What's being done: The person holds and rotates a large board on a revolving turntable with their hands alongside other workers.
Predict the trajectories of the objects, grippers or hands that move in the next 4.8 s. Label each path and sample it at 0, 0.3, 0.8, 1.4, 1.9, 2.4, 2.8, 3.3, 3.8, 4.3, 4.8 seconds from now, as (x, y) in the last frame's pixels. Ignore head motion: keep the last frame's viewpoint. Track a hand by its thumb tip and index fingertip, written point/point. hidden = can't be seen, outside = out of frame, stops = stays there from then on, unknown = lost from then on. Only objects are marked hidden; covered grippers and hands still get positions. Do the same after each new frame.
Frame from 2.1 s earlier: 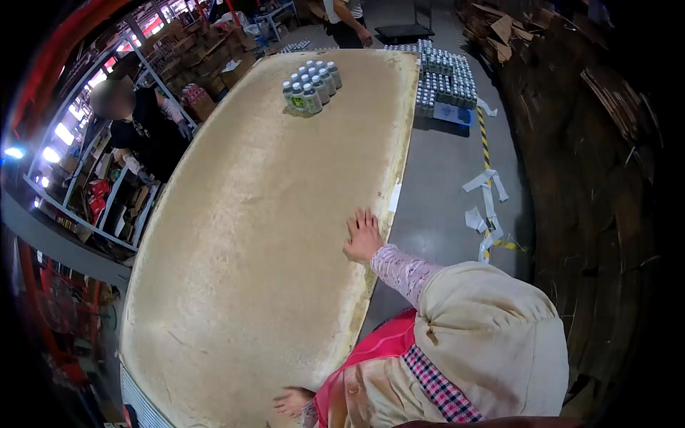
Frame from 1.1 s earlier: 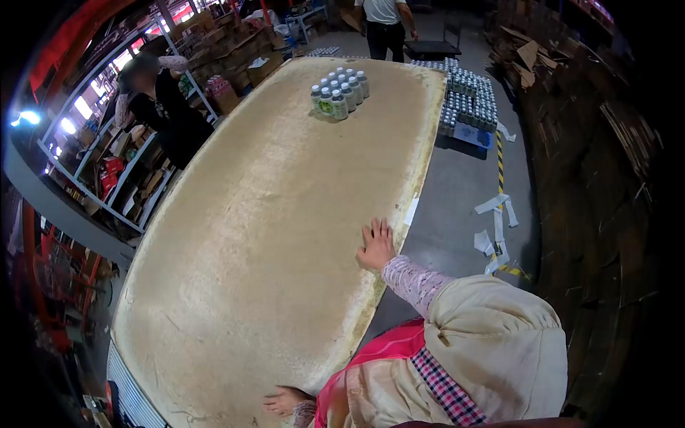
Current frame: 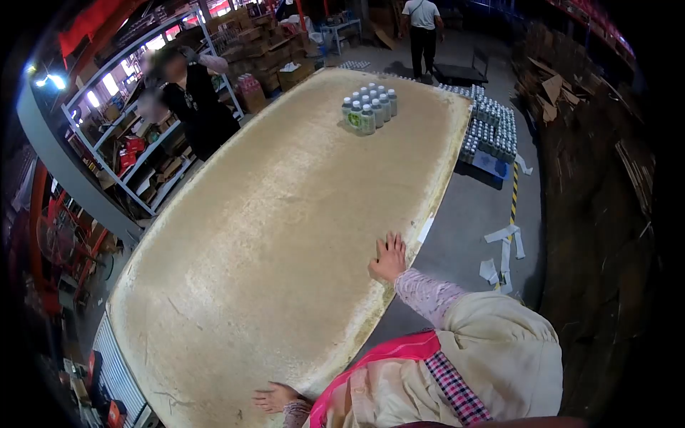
left hand: (269, 384)/(254, 396) (267, 384)/(253, 395) (272, 366)/(257, 371) (336, 235)/(338, 236) (415, 160)/(401, 156) (414, 162)/(398, 160) (412, 164)/(398, 162) (412, 161)/(396, 157) stops
right hand: (373, 261)/(381, 239) (393, 132)/(393, 133) (411, 255)/(401, 238) (455, 186)/(447, 177) (444, 102)/(442, 98) (452, 115)/(450, 107) (453, 116)/(451, 107) (461, 107)/(464, 104) (454, 111)/(455, 104) stops

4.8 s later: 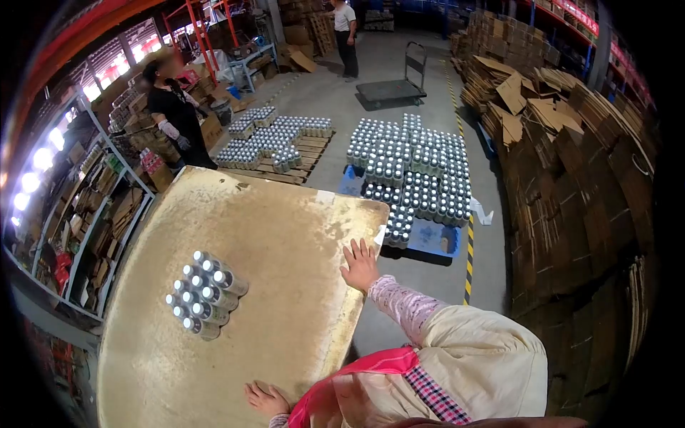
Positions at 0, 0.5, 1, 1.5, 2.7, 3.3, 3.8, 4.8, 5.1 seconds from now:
left hand: (272, 387)/(252, 383) (272, 387)/(252, 383) (272, 387)/(253, 383) (270, 388)/(253, 383) (267, 424)/(251, 419) outside stops
right hand: (342, 268)/(346, 247) (342, 269)/(346, 247) (342, 268)/(346, 247) (341, 267)/(343, 247) (319, 326)/(317, 307) (300, 346)/(310, 325) stops

